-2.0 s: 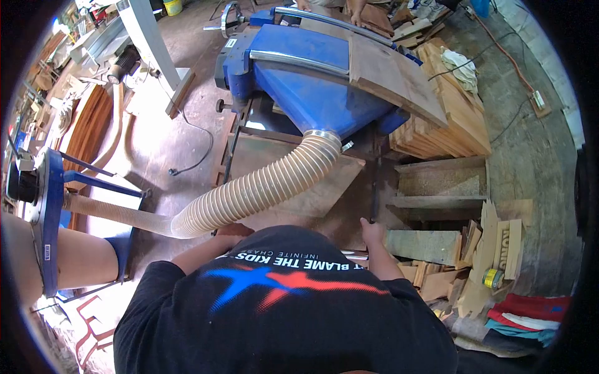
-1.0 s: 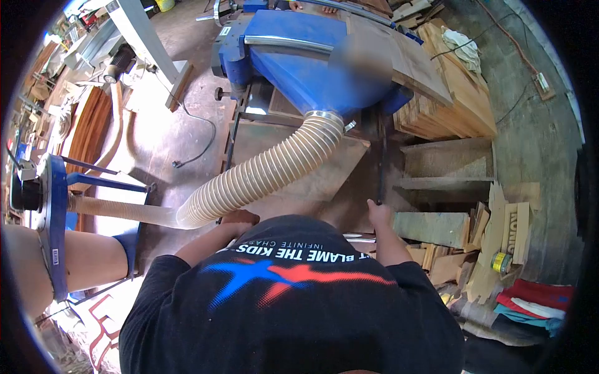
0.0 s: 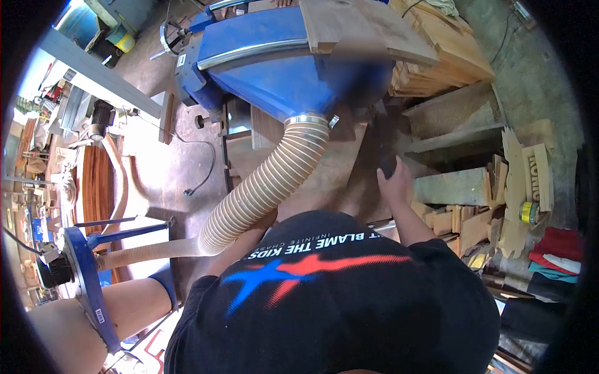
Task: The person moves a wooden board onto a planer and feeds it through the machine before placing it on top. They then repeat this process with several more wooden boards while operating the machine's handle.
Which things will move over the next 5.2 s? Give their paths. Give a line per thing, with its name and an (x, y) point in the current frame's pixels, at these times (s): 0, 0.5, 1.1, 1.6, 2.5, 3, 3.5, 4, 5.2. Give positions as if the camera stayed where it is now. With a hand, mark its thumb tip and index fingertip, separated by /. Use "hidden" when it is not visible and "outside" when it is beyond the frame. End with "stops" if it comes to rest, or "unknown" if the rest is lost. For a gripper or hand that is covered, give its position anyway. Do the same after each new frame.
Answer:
wooden board with a small dark knot: (271, 129) (319, 129) (321, 140) (317, 151) (399, 197) (262, 118) (209, 67) (225, 48) (219, 52)
left hand: (280, 199)/(276, 194) (272, 190)/(267, 184) (267, 186)/(261, 180) (266, 187)/(266, 180) (327, 230)/(317, 212) (217, 202)/(208, 189) (152, 116)/(153, 108) (157, 86)/(165, 88) (274, 228)/(271, 225)
right hand: (380, 171)/(398, 159) (346, 130)/(353, 141) (346, 135)/(352, 144) (346, 145)/(350, 150) (410, 244)/(409, 239) (345, 163)/(340, 155) (283, 61)/(273, 67) (296, 101)/(302, 92) (346, 196)/(349, 200)

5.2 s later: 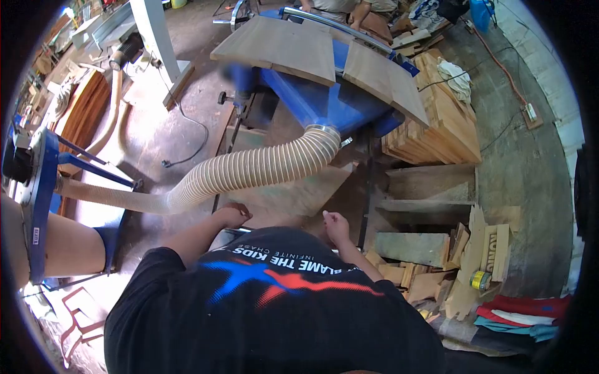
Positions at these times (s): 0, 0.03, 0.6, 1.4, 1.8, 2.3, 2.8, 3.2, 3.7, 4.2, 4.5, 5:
plain wooden board: (285, 126) (285, 126) (302, 154) (301, 163) (323, 187) (371, 210) (317, 102) (281, 71) (282, 54) (283, 40) stops
left hand: (250, 219)/(246, 216) (250, 220)/(246, 216) (258, 189)/(252, 186) (261, 196)/(256, 191) (266, 216)/(261, 216) (312, 214)/(304, 207) (225, 145)/(228, 144) (194, 94)/(202, 99) (222, 74)/(210, 76) (234, 46)/(219, 39) (214, 87)/(206, 79) (246, 196)/(244, 194)
right hand: (326, 212)/(326, 218) (327, 211)/(327, 217) (354, 186)/(351, 192) (342, 168)/(346, 180) (354, 220)/(351, 230) (373, 262)/(364, 260) (381, 162)/(367, 158) (348, 83)/(334, 94) (351, 81)/(353, 77) (332, 52)/(340, 58) (350, 88)/(354, 83) (338, 226)/(341, 227)

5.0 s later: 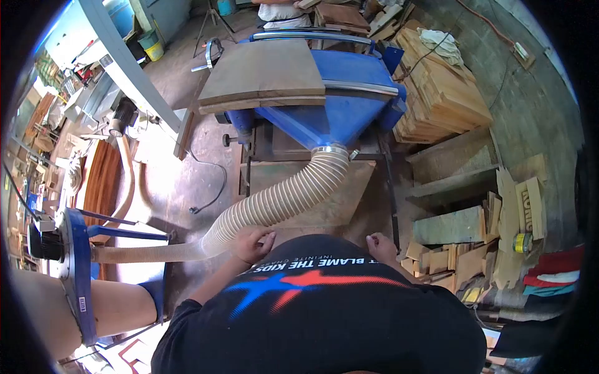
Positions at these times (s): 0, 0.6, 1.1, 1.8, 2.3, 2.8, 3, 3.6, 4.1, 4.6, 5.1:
wooden board with two large knots: hidden hidden (288, 156) (314, 164) (311, 172) (325, 194) (344, 202) (390, 211) (329, 127) (263, 84) (260, 62)
left hand: (272, 234)/(270, 233) (293, 253)/(279, 258) (287, 240)/(279, 239) (281, 217)/(276, 207) (277, 225)/(276, 219) (280, 220)/(277, 214) (290, 220)/(287, 219) (352, 228)/(340, 217) (267, 163)/(266, 166) (193, 130)/(189, 114) (207, 103)/(198, 96)
right hand: (369, 235)/(373, 235) (365, 235)/(370, 239) (365, 231)/(370, 233) (362, 164)/(367, 170) (354, 174)/(358, 181) (366, 195)/(369, 204) (382, 223)/(384, 233) (398, 264)/(395, 266) (410, 173)/(408, 161) (335, 129)/(337, 108) (318, 87)/(328, 81)

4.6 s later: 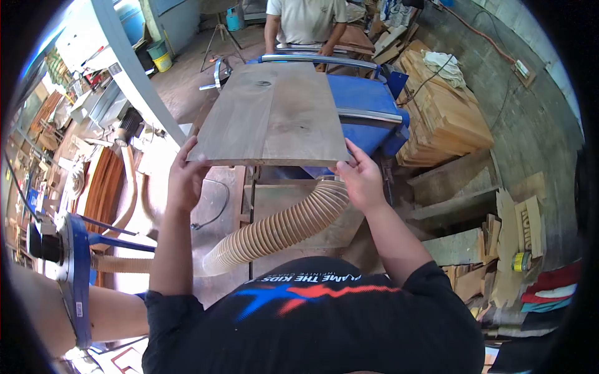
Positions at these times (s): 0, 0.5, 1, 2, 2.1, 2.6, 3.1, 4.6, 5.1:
wooden board with two large knots: (271, 112) (268, 87) stops
streaked wooden board: hidden hidden (309, 179) (309, 179) (309, 179) (318, 200) (321, 190) (406, 237) (306, 150)
left hand: (202, 156)/(198, 139) (216, 128)/(207, 120) (265, 264)/(265, 256) (304, 242)/(304, 233) unknown
right hand: (341, 162)/(344, 141) (325, 118)/(335, 111) (368, 234)/(371, 232) (372, 204)/(378, 203) (374, 193)/(380, 195) (368, 184)/(370, 192) (364, 184)/(370, 190) (417, 283)/(408, 283) (382, 173)/(368, 178)

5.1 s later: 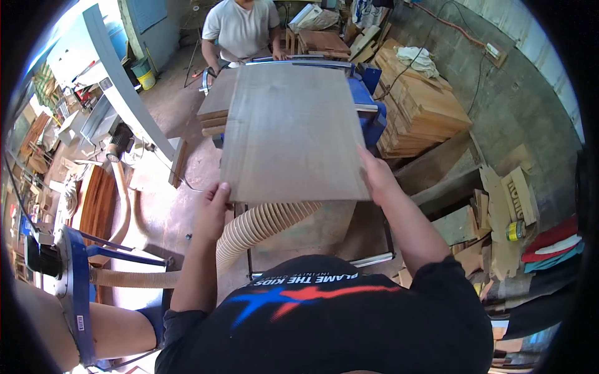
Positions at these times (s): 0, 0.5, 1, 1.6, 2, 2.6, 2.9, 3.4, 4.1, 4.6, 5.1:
streaked wooden board: (293, 131) (256, 95) (327, 58) stops
left hand: (226, 182)/(234, 184) (199, 118)/(200, 125) (216, 164)/(208, 161) (287, 278)/(279, 271) (290, 280)/(279, 275) (283, 280)/(276, 276) stops
right hand: (360, 146)/(350, 155) (329, 83)/(335, 85) (330, 110)/(333, 106) (380, 236)/(389, 235) (375, 223)/(381, 224) stops

